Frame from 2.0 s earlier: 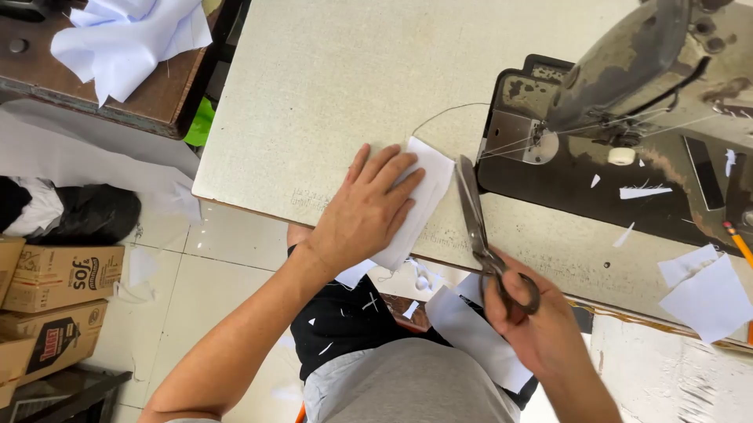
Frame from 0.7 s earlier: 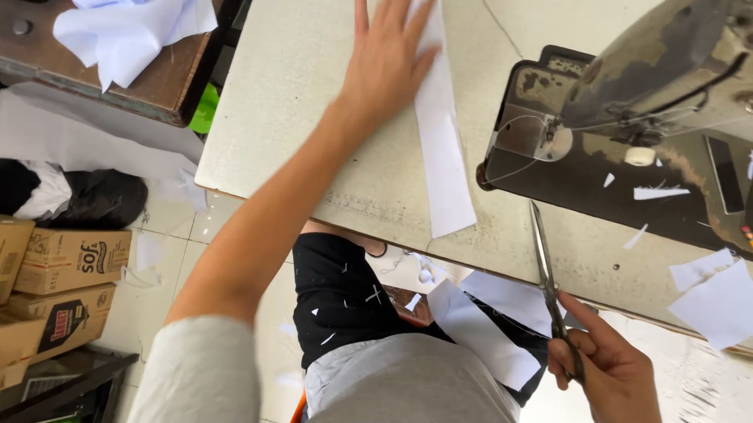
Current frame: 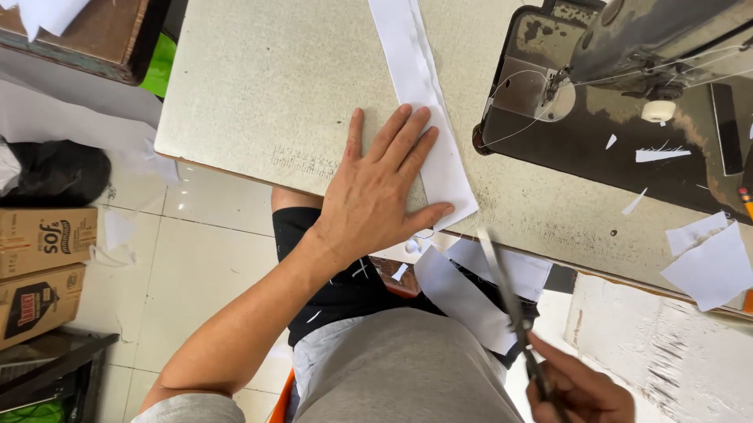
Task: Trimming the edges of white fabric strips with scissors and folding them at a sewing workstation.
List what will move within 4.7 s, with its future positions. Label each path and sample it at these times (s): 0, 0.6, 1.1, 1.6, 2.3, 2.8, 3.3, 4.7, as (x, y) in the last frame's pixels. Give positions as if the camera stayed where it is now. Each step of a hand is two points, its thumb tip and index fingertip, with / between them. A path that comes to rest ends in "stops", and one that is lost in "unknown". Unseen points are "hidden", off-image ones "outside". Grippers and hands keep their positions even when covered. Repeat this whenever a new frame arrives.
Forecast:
large metal scissors: (515, 317) (499, 272) (510, 296) (487, 262) (483, 273) (479, 255) (478, 251) (471, 306)
stitched layered white fabric strip: (416, 88) (416, 92) (410, 72) (417, 91) (414, 94) (417, 106) (414, 105) (440, 171)
left hand: (455, 206)/(433, 128) (450, 204)/(428, 126) (447, 217)/(431, 138) (446, 214)/(425, 130) (442, 201)/(418, 120) (441, 218)/(419, 135) (442, 221)/(418, 139) (452, 265)/(451, 243)
right hand: (527, 397)/(531, 331) (507, 338)/(507, 278) (550, 342)/(518, 295) (493, 317)/(489, 258) (502, 322)/(491, 271) (471, 316)/(489, 256) (470, 315)/(490, 256) (450, 353)/(486, 369)

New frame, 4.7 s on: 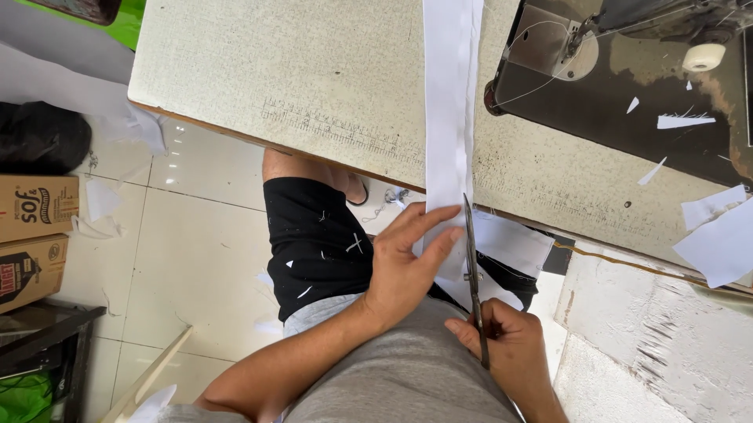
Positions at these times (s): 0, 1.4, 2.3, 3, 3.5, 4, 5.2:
large metal scissors: (473, 278) (516, 324) (521, 322) (525, 318) (522, 316) (509, 305) (488, 256)
stitched layered white fabric strip: (449, 129) (543, 194) (555, 211) (558, 213) (551, 220) (528, 212) (470, 221)
left hand: (458, 232)/(458, 209) (532, 277)/(546, 253) (540, 284)/(552, 249) (544, 279)/(558, 244) (541, 271)/(556, 240) (520, 254)/(533, 229) (479, 226)/(478, 185)
right hand: (449, 326)/(487, 343) (479, 358)/(503, 384) (485, 357)/(503, 371) (487, 350)/(513, 371) (484, 346)/(512, 370) (473, 341)/(505, 366) (445, 312)/(477, 329)

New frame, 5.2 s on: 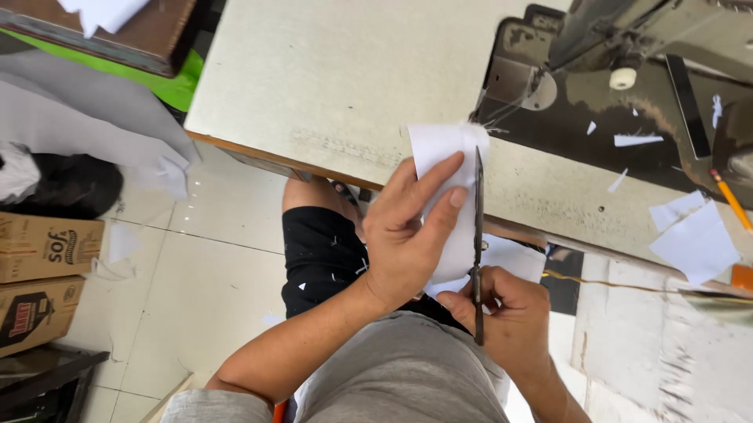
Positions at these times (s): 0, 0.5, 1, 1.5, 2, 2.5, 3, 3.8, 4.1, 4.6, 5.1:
large metal scissors: (478, 247) (458, 289) (465, 286) (467, 285) (466, 284) (466, 285) (468, 280) (470, 273) (473, 270) (607, 150) (615, 130)
stitched layered white fabric strip: (453, 194) (431, 202) (434, 204) (440, 211) (441, 221) (443, 228) (445, 239) (449, 246) (451, 245) (436, 131) (446, 226)
left hand: (461, 198)/(457, 164) (441, 236)/(442, 219) (449, 246)/(443, 209) (453, 244)/(450, 212) (454, 240)/(452, 212) (453, 238)/(451, 209) (455, 251)/(452, 213) (459, 261)/(456, 221) (459, 257)/(455, 217) (430, 120)/(388, 35) (451, 287)/(455, 284)
right hand: (443, 299)/(473, 313) (438, 334)/(473, 347) (442, 334)/(482, 344) (442, 331)/(477, 343) (443, 330)/(474, 344) (443, 329)/(476, 343) (441, 324)/(469, 338) (442, 317)/(473, 333) (454, 309)/(479, 332) (594, 199)/(619, 205) (443, 118)/(411, 121)

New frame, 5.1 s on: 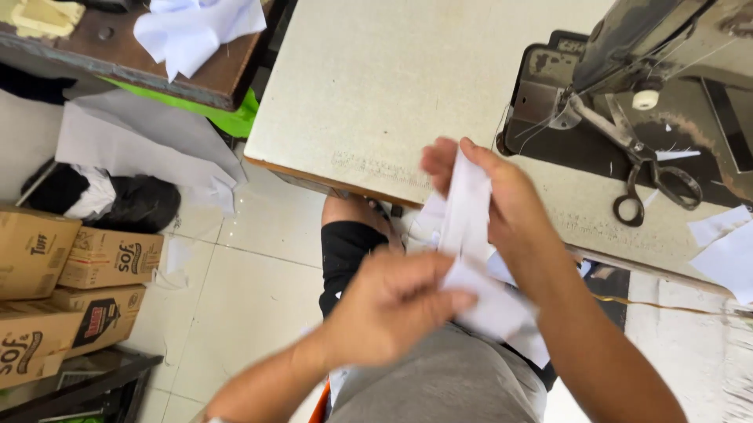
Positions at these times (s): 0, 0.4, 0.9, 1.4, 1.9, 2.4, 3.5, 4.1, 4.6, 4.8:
stitched layered white fabric strip: (468, 241) (462, 208) (480, 211) (483, 270) (523, 265) (506, 253) (505, 252) stops
left hand: (470, 293)/(474, 291) (453, 205)/(458, 205) (476, 212)/(477, 202) (387, 167)/(394, 173) (98, 168)/(99, 159) (489, 216)/(488, 208) (486, 220)/(488, 218) (471, 204)/(472, 216) (482, 223)/(483, 220) (480, 221)/(482, 216)
right hand: (466, 143)/(437, 146) (464, 189)/(442, 171) (481, 224)/(471, 210) (490, 264)/(514, 291) (536, 258)/(558, 289) (520, 256)/(517, 253) (513, 252)/(510, 246) (501, 250)/(503, 240) (503, 250)/(509, 235) (506, 252)/(513, 235)

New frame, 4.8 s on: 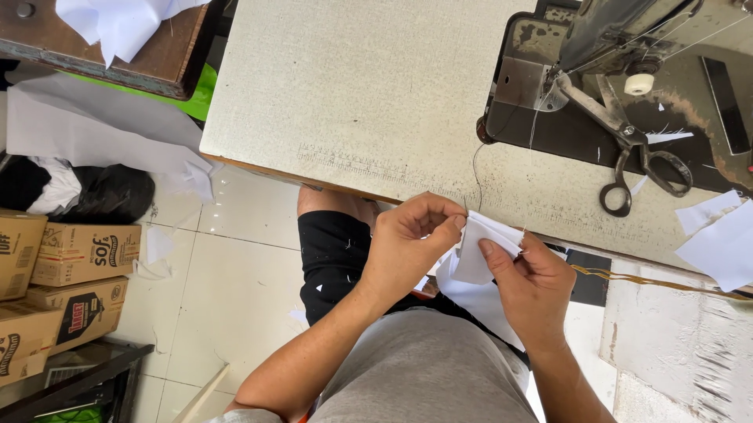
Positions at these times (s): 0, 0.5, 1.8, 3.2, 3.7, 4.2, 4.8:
stitched layered white fabric strip: (482, 247) (483, 244) (472, 249) (463, 252) (465, 250) (462, 250) (453, 245)
left hand: (460, 221)/(462, 214) (456, 224)/(457, 221) (465, 237)/(462, 212) (455, 236)/(452, 220) (464, 244)/(462, 227) (455, 240)/(455, 234) (463, 232)/(465, 224)
right hand: (490, 246)/(497, 228) (485, 243)/(489, 242) (480, 243)/(483, 238) (487, 240)/(491, 241) (495, 238)/(493, 242) (493, 238)/(491, 238) (475, 244)/(480, 233)

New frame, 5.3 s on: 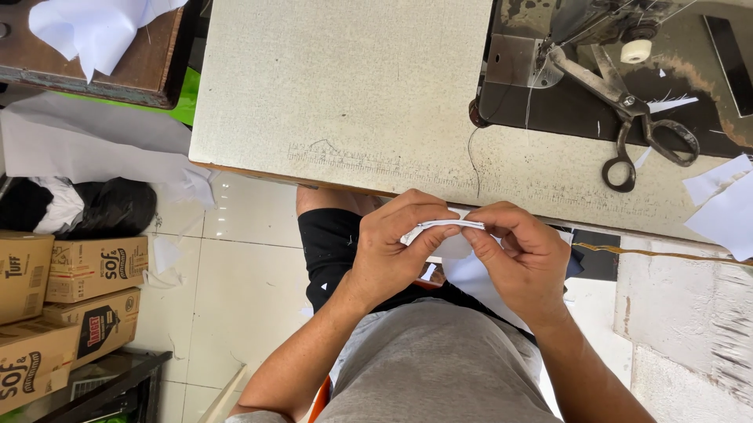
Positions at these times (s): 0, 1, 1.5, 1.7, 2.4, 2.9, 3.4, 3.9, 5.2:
stitched layered white fabric strip: (448, 234) outside outside outside hidden hidden hidden hidden hidden
plain white fabric strip: (480, 287) (480, 287) (480, 287) (480, 287) (507, 295) (598, 248) (462, 119) (433, 102) (433, 102)
plain white fabric strip: hidden (532, 244) (532, 244) (532, 244) (532, 244) (532, 244) (532, 244) (529, 241) (488, 268)
left hand: (456, 223)/(459, 214) (543, 185)/(542, 166) (551, 181)/(549, 172) (547, 197)/(547, 191) (493, 280)/(494, 263) (481, 260)/(476, 253) (312, 95)/(313, 78) (518, 244)/(515, 217) (426, 251)/(427, 258)
right hand: (465, 230)/(469, 218) outside outside outside (535, 307)/(551, 287) outside (636, 135)/(649, 129) (566, 250)/(591, 227) (585, 305)/(581, 295)

